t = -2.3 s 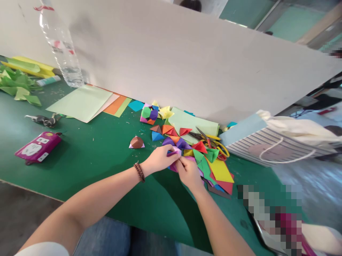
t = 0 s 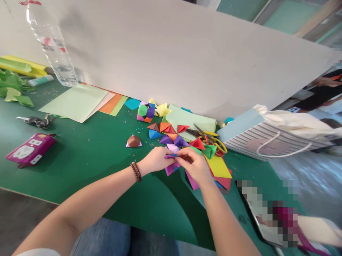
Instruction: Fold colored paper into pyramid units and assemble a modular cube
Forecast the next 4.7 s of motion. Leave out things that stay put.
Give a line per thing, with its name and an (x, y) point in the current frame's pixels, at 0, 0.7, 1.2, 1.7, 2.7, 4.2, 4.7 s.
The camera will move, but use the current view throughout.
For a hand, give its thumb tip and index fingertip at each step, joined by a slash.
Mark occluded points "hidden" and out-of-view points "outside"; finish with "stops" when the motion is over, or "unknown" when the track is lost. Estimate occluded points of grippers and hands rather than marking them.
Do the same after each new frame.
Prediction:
magenta and blue origami module: (172, 164) (174, 164) (174, 165) (173, 166) (171, 162) (173, 155) (174, 155)
left hand: (174, 160)/(173, 166) (173, 158)/(173, 166) (173, 159)/(173, 165) (169, 160)/(171, 166) (171, 154)/(172, 157) (173, 149)/(170, 160) (170, 150)/(170, 158)
right hand: (176, 157)/(176, 156) (179, 154)/(177, 158) (175, 159)/(175, 159) (175, 158)/(174, 159) (173, 158)/(174, 162) (178, 156)/(182, 161) (177, 156)/(185, 165)

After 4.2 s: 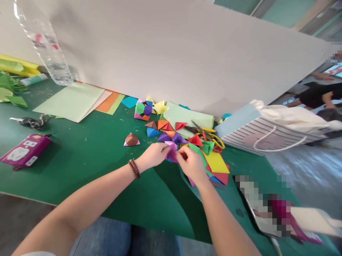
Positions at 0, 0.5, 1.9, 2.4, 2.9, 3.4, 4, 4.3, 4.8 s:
magenta and blue origami module: (172, 152) (172, 153) (178, 150) (180, 149) (175, 157) (167, 165) stops
left hand: (171, 147)/(168, 157) (168, 148)/(168, 156) (174, 151)/(167, 158) (178, 152)/(169, 157) (172, 163)/(164, 163) (161, 165)/(166, 163) (162, 166)/(166, 165) (161, 166)/(165, 165) (159, 164)/(161, 160)
right hand: (177, 153)/(180, 159) (175, 154)/(183, 162) (181, 150)/(188, 162) (185, 150)/(191, 162) (176, 157)/(180, 164) (169, 165)/(174, 164) (166, 170)/(166, 171) (167, 169)/(168, 173) (169, 168)/(171, 172)

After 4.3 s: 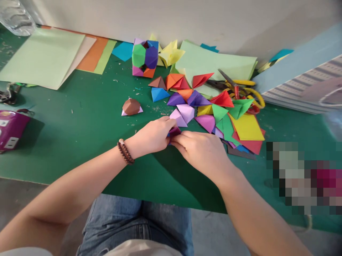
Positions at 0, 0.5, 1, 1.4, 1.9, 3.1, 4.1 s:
magenta and blue origami module: (174, 133) (173, 134) (167, 132) (164, 117) (161, 110) (169, 128) (168, 130)
left hand: (167, 137)/(173, 136) (164, 135)/(167, 130) (161, 137)/(164, 133) (162, 120)/(158, 114) (159, 113)/(164, 105) (167, 119)/(170, 121) (171, 121)/(170, 124)
right hand: (174, 140)/(176, 144) (178, 139)/(180, 143) (173, 138)/(170, 142) (179, 120)/(179, 130) (170, 109)/(166, 125) (175, 121)/(171, 122) (178, 123)/(180, 129)

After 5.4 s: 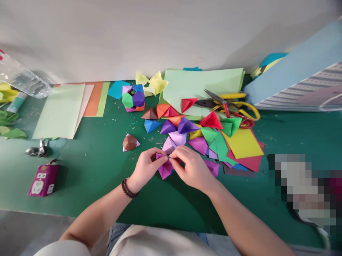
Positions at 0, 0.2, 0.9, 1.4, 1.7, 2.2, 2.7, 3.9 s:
magenta and blue origami module: (165, 166) (164, 166) (164, 160) (166, 159) (169, 159) (169, 166) (170, 167) (169, 159)
left hand: (168, 157)/(167, 158) (166, 155)/(165, 158) (159, 152)/(159, 154) (160, 153)/(160, 156) (162, 153)/(162, 157) (163, 162)/(154, 169) (164, 162)/(155, 171) (168, 161)/(161, 170)
right hand: (172, 158)/(173, 165) (171, 158)/(172, 164) (170, 155)/(168, 157) (170, 158)/(181, 167) (174, 156)/(186, 165) (173, 161)/(183, 170) stops

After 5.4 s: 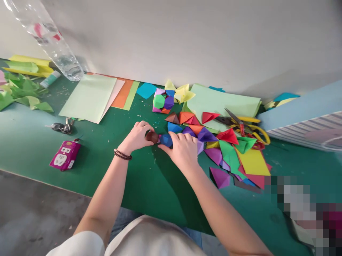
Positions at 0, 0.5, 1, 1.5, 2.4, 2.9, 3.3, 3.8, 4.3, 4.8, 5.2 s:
magenta and blue origami module: (166, 141) (167, 138) (170, 134) stops
brown and lilac origami module: (152, 137) (152, 131) (154, 130) stops
lilac folded paper unit: (188, 147) (188, 147) (188, 147) (188, 147) (201, 145) (204, 141) (225, 132) (230, 132) (211, 139) (220, 140) (208, 141)
blue folded paper unit: (174, 128) (174, 128) (174, 128) (174, 128) (174, 128) (174, 128) (183, 124) (184, 123) (194, 137) (199, 140) (194, 140)
left hand: (153, 143)/(155, 133) (150, 136)/(156, 128) (166, 130)/(167, 125) (185, 125)/(183, 121) (196, 153)/(200, 141) (204, 147)/(204, 131) (186, 126)/(185, 120) (186, 124)/(188, 121) (203, 144)/(202, 137) (198, 140)/(193, 133) (200, 144)/(195, 131)
right hand: (162, 145)/(171, 134) (170, 141)/(174, 133) (214, 136)/(211, 135) (211, 139)/(211, 138) (205, 146)/(203, 137) (211, 142)/(211, 131) (236, 133)/(236, 125) (242, 132)/(243, 125) (222, 137)/(217, 129) (226, 142)/(228, 128) (211, 145)/(210, 131)

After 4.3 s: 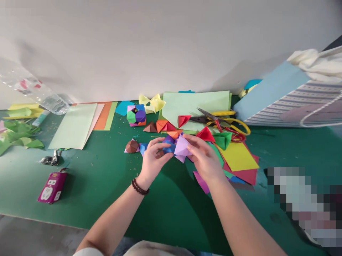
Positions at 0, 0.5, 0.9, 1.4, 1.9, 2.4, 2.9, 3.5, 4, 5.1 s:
lilac folded paper unit: (182, 146) (186, 147) (176, 150) (173, 151) (177, 149) (179, 144) (178, 147) (176, 149) (172, 157) (174, 151)
blue folded paper unit: (168, 147) (175, 150) (171, 151) (171, 147) (176, 150) (181, 152) (182, 154) (183, 156) (182, 161) (174, 157)
left hand: (172, 154)/(171, 147) (166, 152)/(162, 144) (167, 155)/(164, 142) (167, 153)/(166, 146) (168, 155)/(169, 153) (168, 160)/(178, 159) (175, 163)/(170, 143) (172, 158)/(173, 146) (170, 153)/(174, 148) (171, 156)/(169, 151)
right hand: (186, 144)/(183, 137) (189, 149)/(189, 135) (178, 154)/(173, 141) (175, 154)/(171, 144) (178, 149)/(175, 143) (178, 152)/(175, 140) (177, 150)/(182, 146) (179, 151)/(182, 139) (179, 151)/(175, 148) (176, 153)/(173, 146)

